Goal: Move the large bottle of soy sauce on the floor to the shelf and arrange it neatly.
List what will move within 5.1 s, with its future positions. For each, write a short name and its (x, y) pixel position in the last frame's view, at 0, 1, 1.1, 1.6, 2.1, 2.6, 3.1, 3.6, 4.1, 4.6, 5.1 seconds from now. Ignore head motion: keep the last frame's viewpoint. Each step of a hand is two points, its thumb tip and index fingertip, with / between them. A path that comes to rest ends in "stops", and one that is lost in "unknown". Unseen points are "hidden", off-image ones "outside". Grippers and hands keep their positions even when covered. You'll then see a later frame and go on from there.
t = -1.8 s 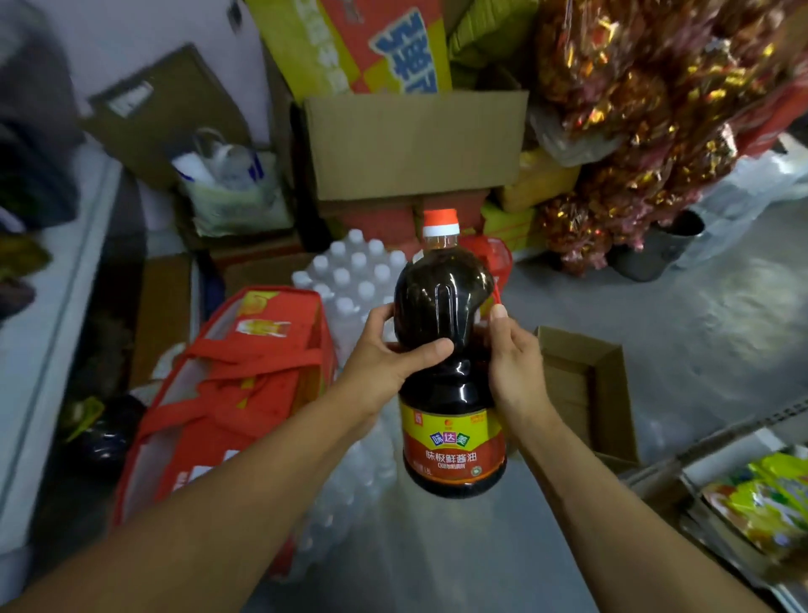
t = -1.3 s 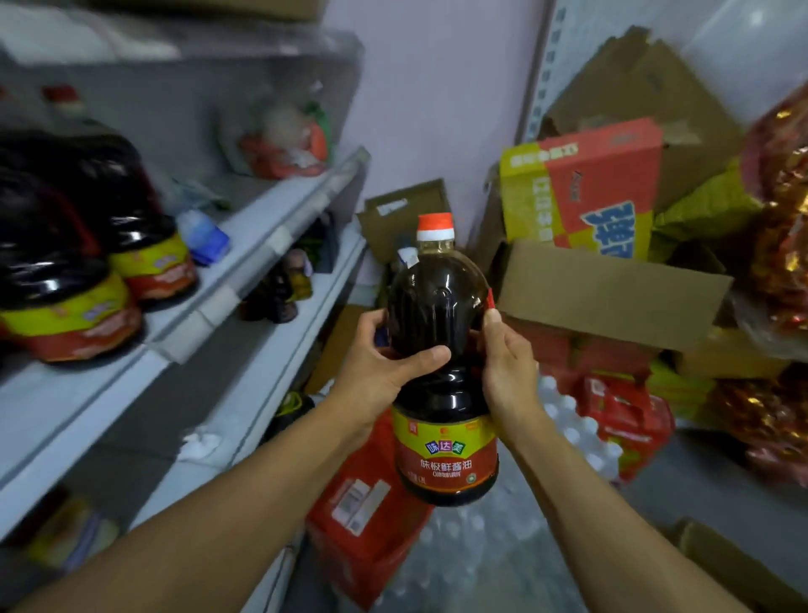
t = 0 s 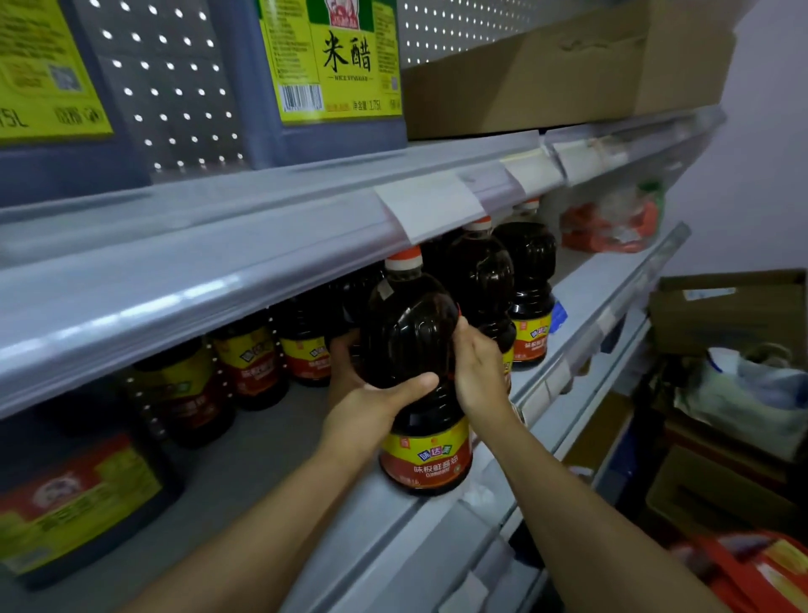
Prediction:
large round soy sauce bottle with red cap: (417, 377) (424, 358) (424, 356) (420, 347) (430, 344) (429, 345) (424, 344) (424, 343) (425, 344) (435, 344) (430, 382)
large round soy sauce bottle with red cap: (482, 303) (482, 303) (482, 303) (482, 303) (481, 308) (482, 307) (485, 305) (501, 304) stops
left hand: (438, 381)/(374, 324) (441, 402)/(386, 370) (444, 394)/(389, 365) (447, 385)/(389, 366) (449, 388)/(422, 374) (450, 383)/(421, 372) (446, 384)/(411, 371) (445, 384)/(412, 370) (450, 385)/(428, 375) (406, 399)/(356, 396) outside/(103, 607)
right hand: (458, 316)/(428, 341) (422, 462)/(463, 371) (427, 457)/(461, 365) (432, 446)/(453, 358) (464, 391)/(507, 324) (464, 386)/(504, 319) (465, 390)/(507, 322) (420, 447)/(459, 356) (422, 444)/(457, 353) (444, 435)/(461, 370) (248, 606)/(244, 495)

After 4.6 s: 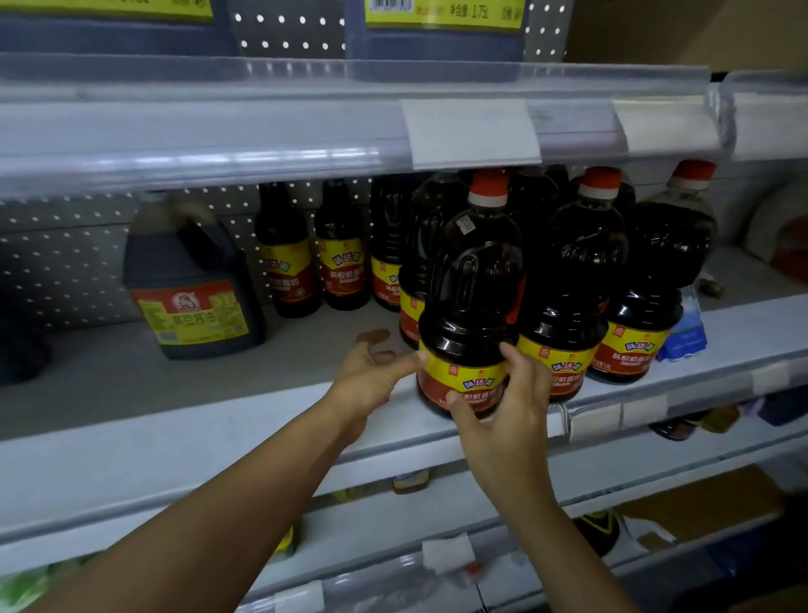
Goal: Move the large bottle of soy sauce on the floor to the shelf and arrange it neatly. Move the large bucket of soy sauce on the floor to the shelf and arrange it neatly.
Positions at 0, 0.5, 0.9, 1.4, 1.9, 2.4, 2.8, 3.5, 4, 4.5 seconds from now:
large round soy sauce bottle with red cap: (472, 303) (463, 330) stops
left hand: (429, 345)/(395, 326) (191, 402)/(167, 380) outside outside unknown
right hand: (451, 394)/(497, 342) (238, 430)/(265, 356) outside outside outside outside outside outside outside outside

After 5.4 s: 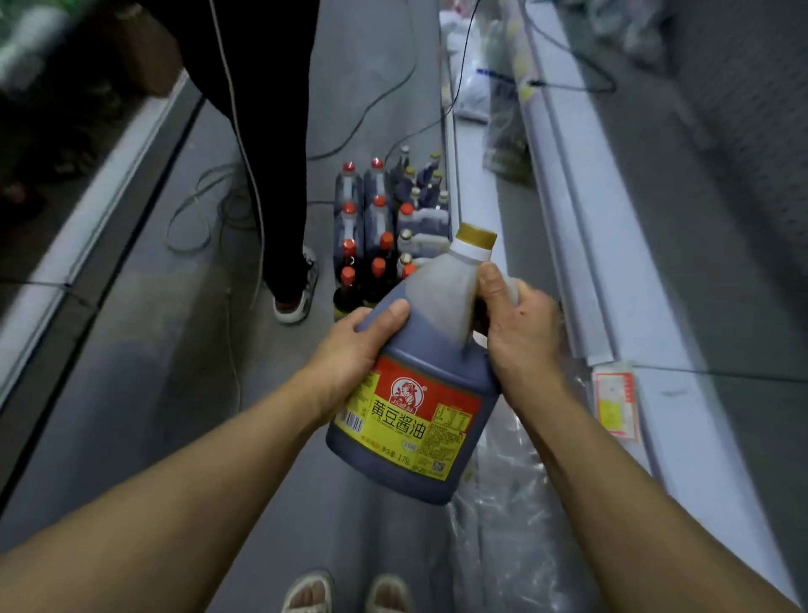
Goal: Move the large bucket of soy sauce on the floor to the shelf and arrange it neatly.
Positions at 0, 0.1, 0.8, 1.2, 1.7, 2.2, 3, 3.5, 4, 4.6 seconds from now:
soy sauce jug with gold cap and handle: (423, 373) (430, 347) hidden hidden hidden hidden hidden hidden hidden hidden
left hand: (416, 304)/(406, 317) (419, 261)/(410, 282) unknown
right hand: (480, 260)/(471, 306) (518, 186)/(498, 263) unknown

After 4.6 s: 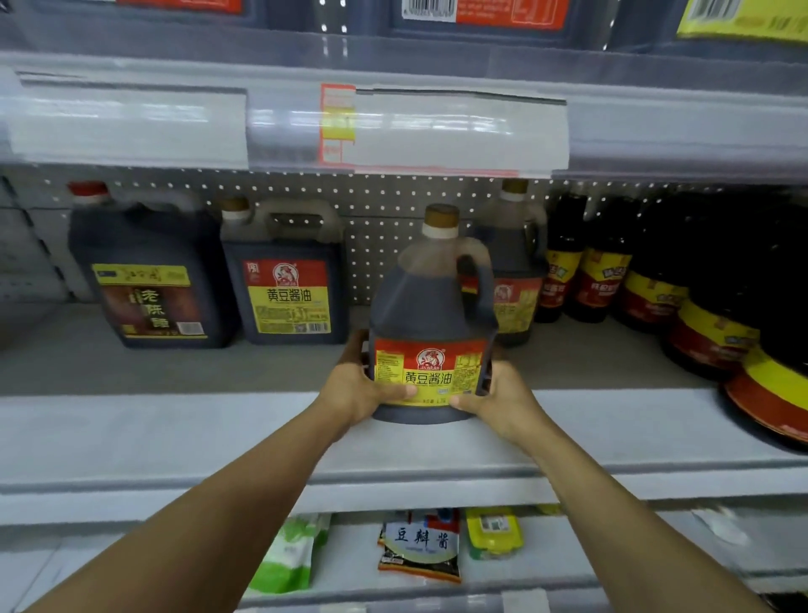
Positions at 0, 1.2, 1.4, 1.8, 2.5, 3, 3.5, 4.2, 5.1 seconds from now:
soy sauce jug with gold cap and handle: (432, 322) (403, 276) (403, 277) (403, 279) (344, 323) stops
left hand: (418, 390)/(388, 341) (388, 318)/(361, 310) (388, 319)/(363, 309) (389, 331)/(361, 317) (215, 399)/(196, 381) outside outside outside outside
right hand: (447, 396)/(458, 370) (429, 345)/(443, 316) (427, 344)/(439, 318) (420, 354)/(442, 321) (243, 407)/(274, 345) outside outside outside outside

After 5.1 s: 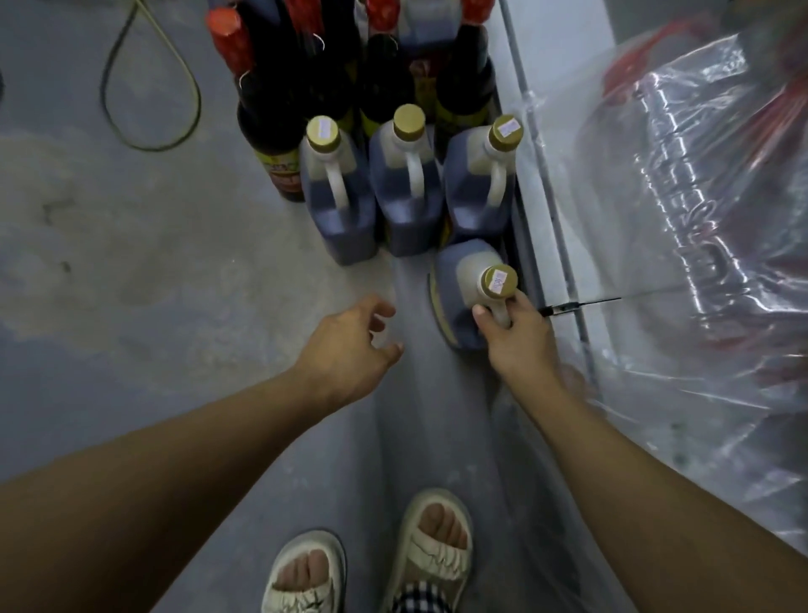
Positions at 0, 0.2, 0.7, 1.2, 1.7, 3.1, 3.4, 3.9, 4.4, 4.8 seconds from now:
soy sauce jug with gold cap and handle: (470, 293) (440, 323) (427, 345) (431, 324) (431, 339) hidden hidden hidden hidden hidden
left hand: (402, 338)/(393, 306) (388, 341)/(378, 303) (398, 373)/(389, 301) (419, 343)/(397, 308) (415, 377)/(376, 308) unknown
right hand: (476, 305)/(490, 299) (453, 315)/(461, 311) (448, 294)/(446, 309) (474, 264)/(465, 303) (501, 214)/(476, 279) unknown

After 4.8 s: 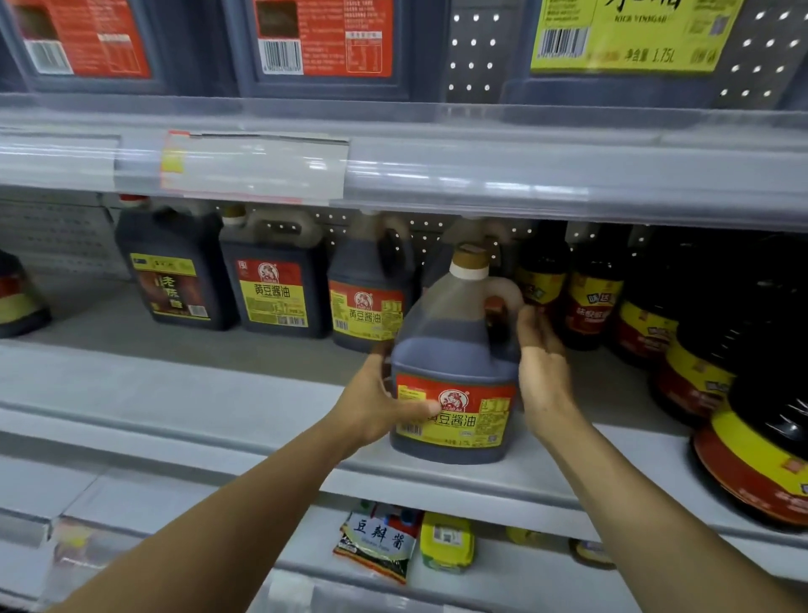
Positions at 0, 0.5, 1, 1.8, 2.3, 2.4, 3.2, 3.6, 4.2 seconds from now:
soy sauce jug with gold cap and handle: (457, 360) (458, 344) (460, 322) (461, 319) (464, 316) (464, 316) hidden hidden hidden
left hand: (438, 408)/(411, 356) (433, 422)/(419, 374) (441, 385)/(421, 333) (445, 381)/(423, 339) (410, 404)/(386, 364) (392, 410)/(369, 373) outside outside outside
right hand: (523, 307)/(514, 297) (466, 420)/(482, 389) (467, 385)/(499, 333) (471, 389)/(496, 343) (452, 412)/(488, 376) (424, 419)/(467, 377) outside/(19, 504) outside outside

